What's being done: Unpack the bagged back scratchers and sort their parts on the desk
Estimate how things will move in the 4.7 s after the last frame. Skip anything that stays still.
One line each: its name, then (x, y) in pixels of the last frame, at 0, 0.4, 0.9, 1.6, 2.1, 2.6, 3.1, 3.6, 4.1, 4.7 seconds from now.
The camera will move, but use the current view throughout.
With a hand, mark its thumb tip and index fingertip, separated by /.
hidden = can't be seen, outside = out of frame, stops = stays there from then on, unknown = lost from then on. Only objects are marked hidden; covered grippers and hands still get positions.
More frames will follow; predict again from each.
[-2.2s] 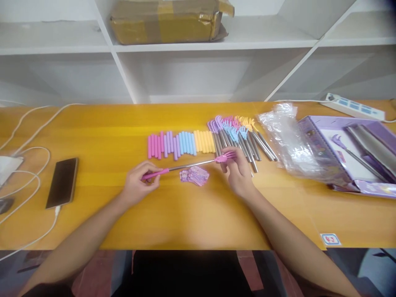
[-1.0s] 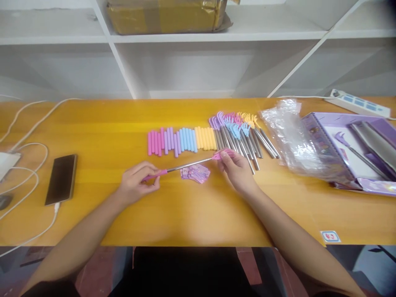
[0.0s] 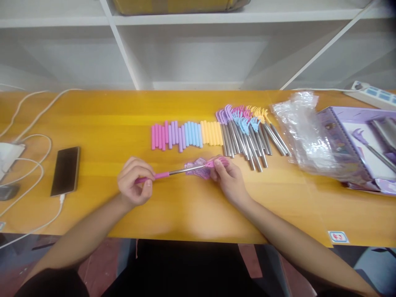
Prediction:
pink telescopic back scratcher: (183, 171) (182, 176) (183, 178) (192, 170) (186, 168) (186, 166) (220, 172) (220, 172) (218, 172) (196, 189)
left hand: (153, 177)/(154, 180) (156, 180)/(158, 184) (158, 184)/(159, 187) (169, 176)/(170, 165) (167, 171)/(174, 165) (162, 169)/(165, 165) (109, 175)/(112, 173) (110, 182)/(120, 174) (112, 183)/(123, 174) (175, 196)/(185, 188)
right hand: (215, 159)/(211, 170) (210, 165)/(204, 175) (207, 168)/(200, 177) (216, 161)/(209, 170) (207, 168)/(203, 168) (218, 163)/(213, 164) (326, 168)/(333, 174) (315, 167)/(325, 168) (308, 166)/(312, 167) (219, 189)/(209, 185)

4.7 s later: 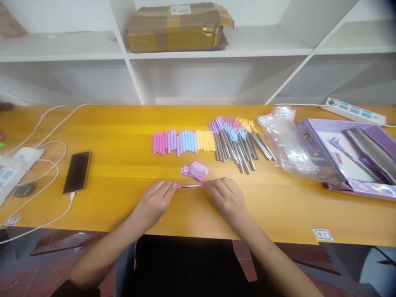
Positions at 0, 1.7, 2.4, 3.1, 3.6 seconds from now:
pink telescopic back scratcher: (190, 186) (208, 186) (205, 184) (195, 184) (192, 186)
left hand: (172, 192)/(180, 185) (105, 184)/(113, 181) (109, 184)/(115, 179) (151, 192)/(163, 186) (170, 190)/(179, 184)
right hand: (210, 187)/(201, 183) (308, 182)/(308, 186) (299, 185)/(299, 185) (242, 183)/(232, 180) (215, 186)/(206, 183)

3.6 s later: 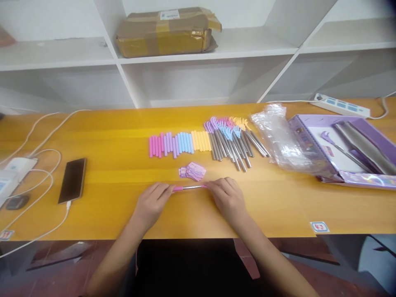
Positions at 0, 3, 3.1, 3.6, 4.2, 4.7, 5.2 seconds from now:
pink telescopic back scratcher: (191, 188) (206, 186) (192, 188) (189, 188) (189, 187) (191, 189) (192, 190)
left hand: (168, 193)/(177, 187) (132, 200)/(142, 192) (160, 200)/(173, 192) (173, 194)/(180, 187) (172, 192)/(178, 187) (174, 194)/(179, 191) (176, 195)/(180, 193)
right hand: (213, 186)/(204, 184) (271, 183)/(262, 181) (226, 187)/(215, 184) (210, 186)/(204, 186) (208, 186)/(207, 185) (273, 143)/(273, 142) (294, 132)/(299, 136)

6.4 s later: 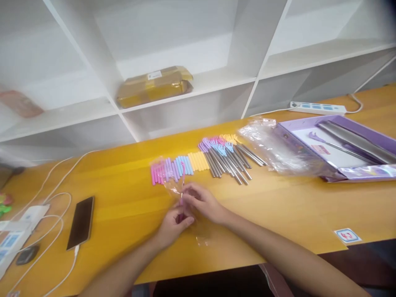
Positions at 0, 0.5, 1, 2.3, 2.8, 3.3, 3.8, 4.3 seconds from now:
pink telescopic back scratcher: (184, 206) (196, 179) (184, 198) (167, 186) (158, 191) (162, 193) (166, 193) (164, 190)
clear plastic sleeve bag: (180, 196) (172, 198) (133, 180) (131, 180) (149, 190) (156, 188) (163, 188) (160, 186)
left hand: (193, 217)/(190, 221) (187, 215)/(186, 218) (147, 184)/(150, 187) (150, 184)/(149, 183) (169, 194)/(169, 194) (175, 200)/(175, 201) (182, 207)/(183, 208) (177, 201)/(178, 201)
right hand: (184, 194)/(184, 194) (194, 182)/(193, 190) (191, 200)/(185, 199) (192, 193)/(193, 196) (188, 199)/(185, 200) (185, 213)/(184, 207) (185, 217)/(182, 202) (188, 211)/(184, 211)

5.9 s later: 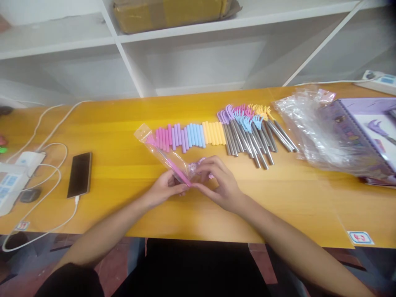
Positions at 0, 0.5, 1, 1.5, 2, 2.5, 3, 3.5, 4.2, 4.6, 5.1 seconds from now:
pink telescopic back scratcher: (168, 161) (167, 159) (169, 160) (167, 160) (168, 159) (170, 184) (186, 217) (188, 225) (191, 230) stops
clear plastic sleeve bag: (165, 156) (163, 153) (163, 153) (161, 152) (162, 151) (166, 177) (185, 209) (187, 216) (190, 221) stops
small purple label card: hidden hidden hidden hidden hidden hidden (209, 165) (199, 162) (185, 175) stops
left hand: (190, 186)/(186, 180) (192, 188)/(188, 185) (193, 191)/(190, 186) (195, 191)/(188, 190) (191, 191)/(190, 187) (153, 145)/(149, 145) (180, 169)/(179, 162) (178, 163)/(183, 170) (182, 165)/(190, 168) stops
right hand: (194, 183)/(195, 175) (190, 182)/(192, 173) (189, 183)/(195, 191) (192, 181)/(196, 191) (193, 179)/(198, 193) (190, 209)/(202, 213) (208, 165)/(214, 161) (206, 162)/(206, 164) (194, 171)/(187, 170) (195, 176)/(185, 170) (196, 171)/(193, 171)

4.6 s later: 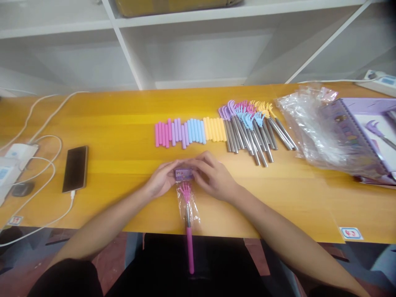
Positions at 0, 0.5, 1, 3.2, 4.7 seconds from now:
left hand: (181, 160)/(190, 160) (181, 161)/(192, 162) (190, 176)/(194, 175) (184, 176)/(191, 164) (184, 180)/(189, 183)
right hand: (194, 172)/(185, 166) (196, 167)/(193, 167) (196, 178)/(195, 180) unknown

